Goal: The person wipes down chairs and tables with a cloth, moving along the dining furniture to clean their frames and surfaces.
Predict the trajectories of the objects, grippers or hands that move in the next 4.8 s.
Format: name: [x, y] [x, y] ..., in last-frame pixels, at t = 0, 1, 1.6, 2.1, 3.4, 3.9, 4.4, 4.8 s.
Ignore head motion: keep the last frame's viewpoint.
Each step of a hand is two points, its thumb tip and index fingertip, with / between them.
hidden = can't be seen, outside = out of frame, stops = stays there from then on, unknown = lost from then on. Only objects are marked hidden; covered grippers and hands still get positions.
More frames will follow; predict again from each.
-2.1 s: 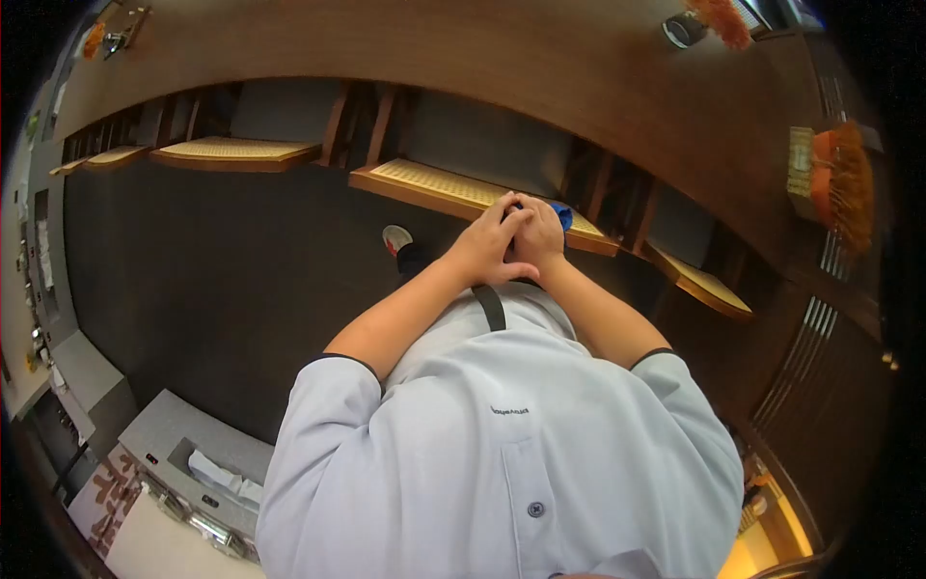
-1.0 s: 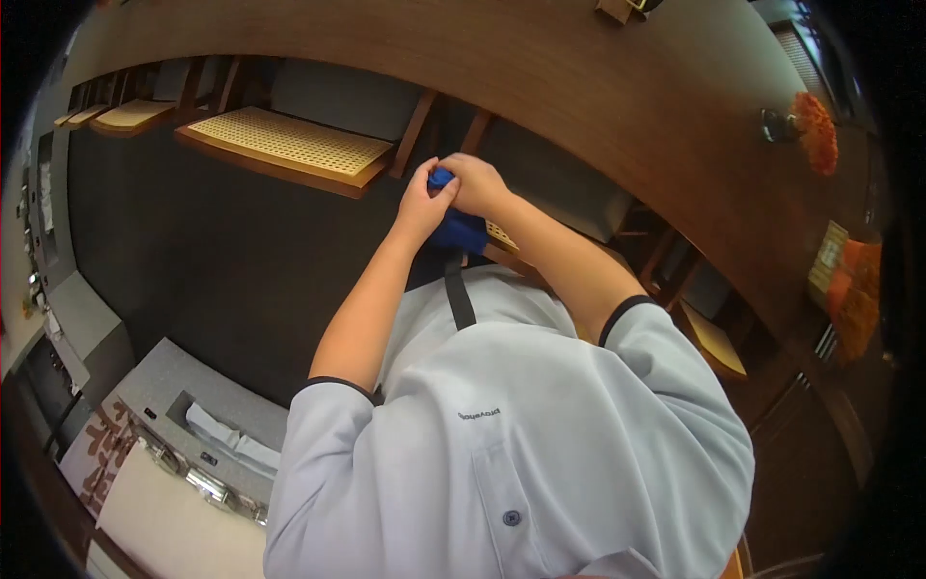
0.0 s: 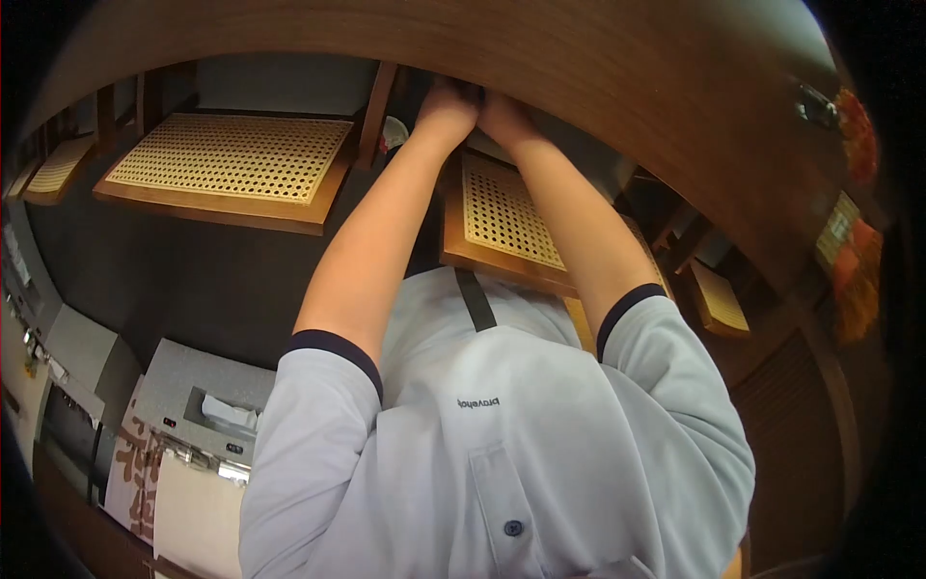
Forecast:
blue cleaning cloth: [473, 97] hidden [440, 178] [375, 97] [372, 67] [368, 101] [367, 90] [359, 121]
left hand: [478, 82]/[456, 71] [441, 88]/[434, 81] [393, 231]/[390, 222] [164, 533]/[154, 555] [363, 86]/[366, 61] [350, 126]/[352, 119] [280, 143]/[287, 132] [199, 224]/[202, 214]
right hand: [464, 90]/[474, 64] [457, 74]/[469, 58] [415, 179]/[419, 140] [366, 116]/[375, 74] [365, 74]/[382, 45] [355, 141]/[356, 100] [362, 114]/[375, 61] [357, 143]/[362, 102]

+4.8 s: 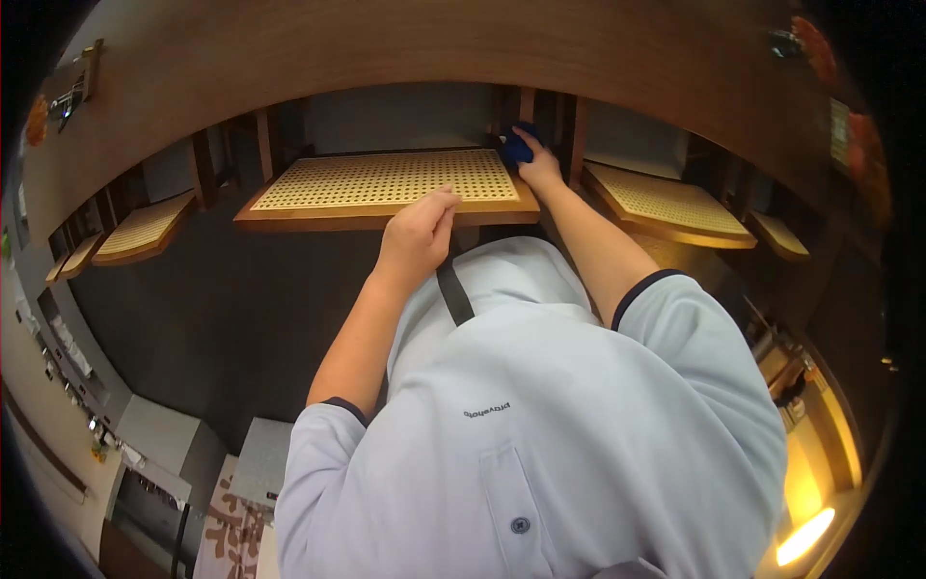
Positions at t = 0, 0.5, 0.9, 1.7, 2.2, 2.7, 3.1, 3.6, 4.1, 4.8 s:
blue cleaning cloth: [517, 143] [544, 217] [508, 215] [497, 219] [306, 225] [227, 226] [267, 218] [443, 191] [492, 191] [250, 197]
left hand: [451, 209]/[455, 200] [396, 268]/[399, 259] [413, 273]/[417, 264] [396, 278]/[389, 259] [246, 238]/[231, 215] [238, 243]/[239, 220] [273, 247]/[242, 214] [421, 239]/[446, 204] [465, 241]/[498, 208] [249, 238]/[242, 210]
right hand: [519, 161]/[514, 128] [541, 216]/[540, 192] [478, 238]/[479, 208] [470, 253]/[472, 223] [303, 248]/[282, 231] [235, 245]/[211, 236] [275, 240]/[257, 219] [424, 233]/[420, 216] [469, 231]/[467, 214] [257, 235]/[241, 217]

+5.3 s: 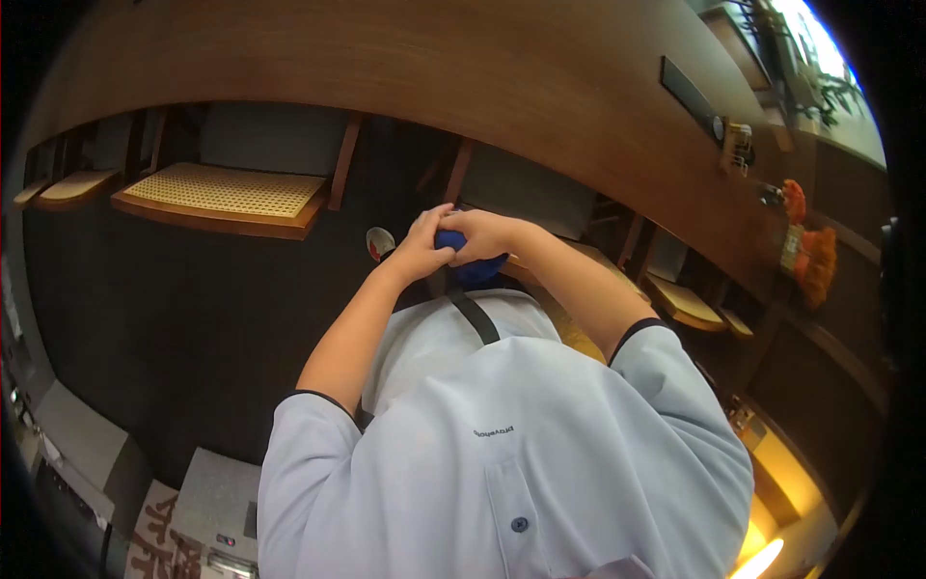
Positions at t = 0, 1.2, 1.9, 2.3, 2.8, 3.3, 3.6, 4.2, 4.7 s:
blue cleaning cloth: [463, 252] [442, 185] [431, 208] [413, 244] [269, 218] [310, 193] [306, 181] [338, 151] [335, 151]
left hand: [448, 248]/[450, 207] [428, 196]/[422, 199] [417, 275]/[415, 279] [373, 279]/[375, 280] [242, 248]/[242, 246] [286, 201]/[285, 198] [308, 193]/[309, 193] [292, 187]/[286, 191] [289, 185]/[286, 187]
right hand: [456, 265]/[439, 239] [441, 196]/[438, 157] [439, 219]/[428, 200] [415, 248]/[406, 229] [270, 229]/[267, 205] [310, 195]/[313, 175] [310, 196]/[301, 175] [333, 134]/[322, 125] [333, 152]/[330, 135]

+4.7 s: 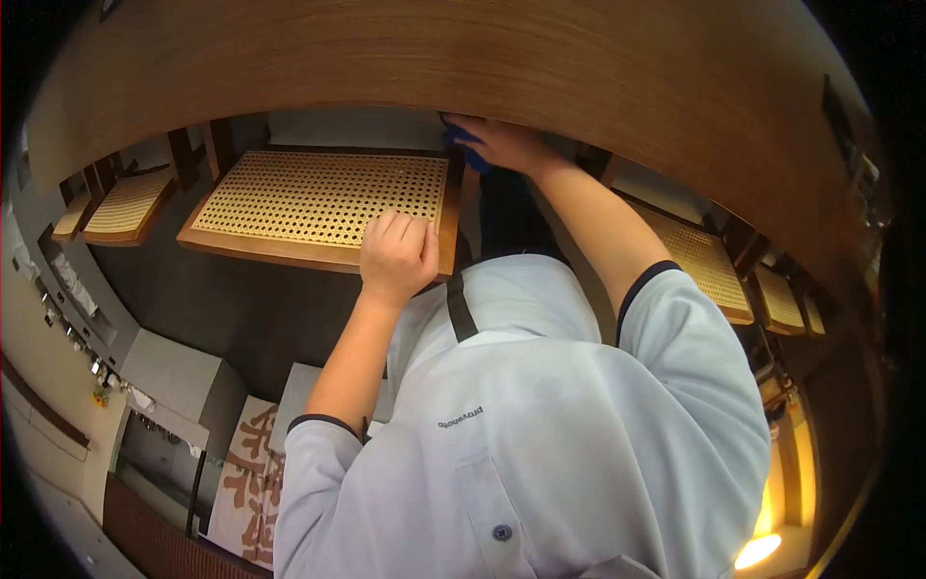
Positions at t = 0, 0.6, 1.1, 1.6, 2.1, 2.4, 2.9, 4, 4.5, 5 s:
blue cleaning cloth: [466, 143] [465, 158] [442, 268] [245, 277] [369, 289] [402, 282] [206, 262] [205, 167] [195, 158] [201, 169]
left hand: [428, 226]/[425, 229] [426, 228]/[422, 231] [380, 289]/[376, 284] [247, 312]/[240, 294] outside outside [160, 527]/[159, 503] [206, 181]/[220, 173] [227, 171]/[232, 163] [232, 179]/[241, 174]
right hand: [463, 143]/[456, 120] [459, 171]/[478, 133] [437, 260]/[440, 250] [251, 285]/[238, 270] [392, 298]/[366, 290] [411, 293]/[399, 280] [211, 274]/[195, 252] [208, 164]/[192, 162] [199, 164]/[187, 151] [204, 168]/[194, 160]

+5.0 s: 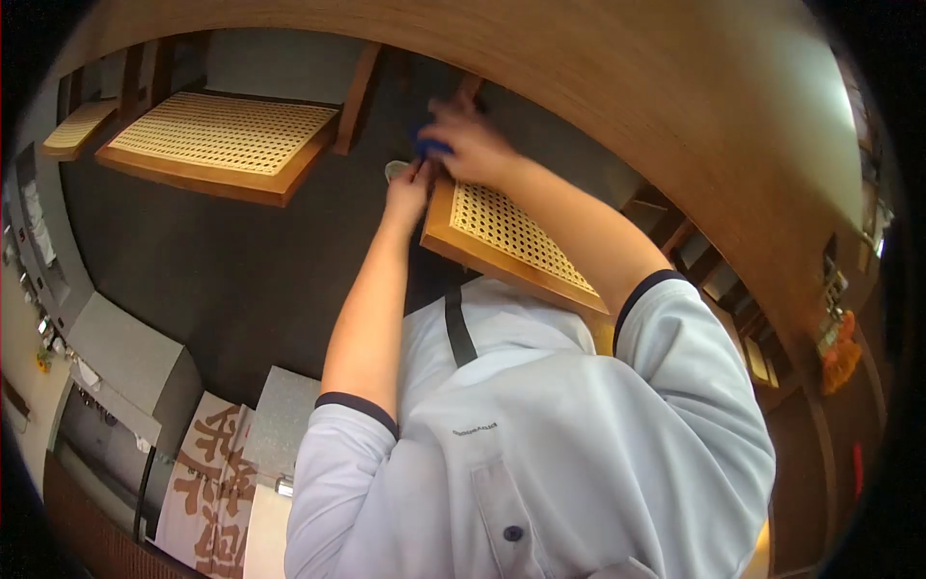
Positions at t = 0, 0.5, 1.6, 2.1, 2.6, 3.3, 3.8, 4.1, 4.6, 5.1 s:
blue cleaning cloth: [430, 142] [407, 215] [337, 100] [359, 50] [354, 56] [320, 146] [235, 190] [177, 186] [170, 187] [121, 179]
left hand: [429, 168]/[427, 165] [368, 249]/[369, 246] [251, 186]/[250, 180] [269, 168]/[270, 153] [267, 168]/[268, 156] [230, 200]/[228, 185] [135, 166]/[135, 155] [134, 169]/[137, 157] [98, 154]/[94, 141] [95, 155]/[108, 136]
right hand: [435, 142]/[425, 125] [408, 228]/[394, 206] [328, 111]/[343, 76] [348, 46]/[373, 22] [342, 49]/[382, 23] [313, 136]/[318, 125] [228, 201]/[227, 170] [166, 196]/[151, 164] [172, 197]/[143, 176] [119, 183]/[103, 161]

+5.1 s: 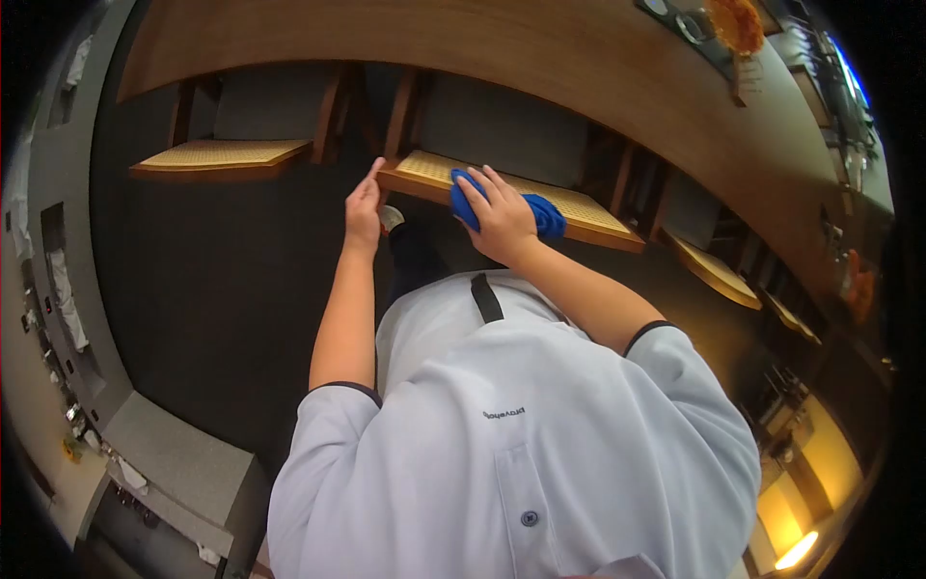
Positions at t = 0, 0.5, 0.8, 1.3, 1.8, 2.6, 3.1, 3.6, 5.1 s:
blue cleaning cloth: [499, 207] [349, 172] [351, 139] [387, 104] [380, 139] [381, 156] [289, 149] [316, 152] [345, 90]
left hand: [370, 175]/[384, 160] [323, 177]/[353, 182] [346, 189]/[358, 187] [398, 143]/[405, 144] [396, 147]/[400, 151] [326, 164]/[331, 167] [226, 224]/[237, 222] [217, 147]/[215, 140] [228, 147]/[234, 150]
right hand: [465, 214]/[463, 178] [326, 167]/[334, 149] [367, 157]/[352, 140] [391, 107]/[378, 89] [388, 143]/[368, 132] [366, 156]/[372, 156] [280, 145]/[288, 132] [314, 139]/[326, 122] [338, 54]/[363, 47]

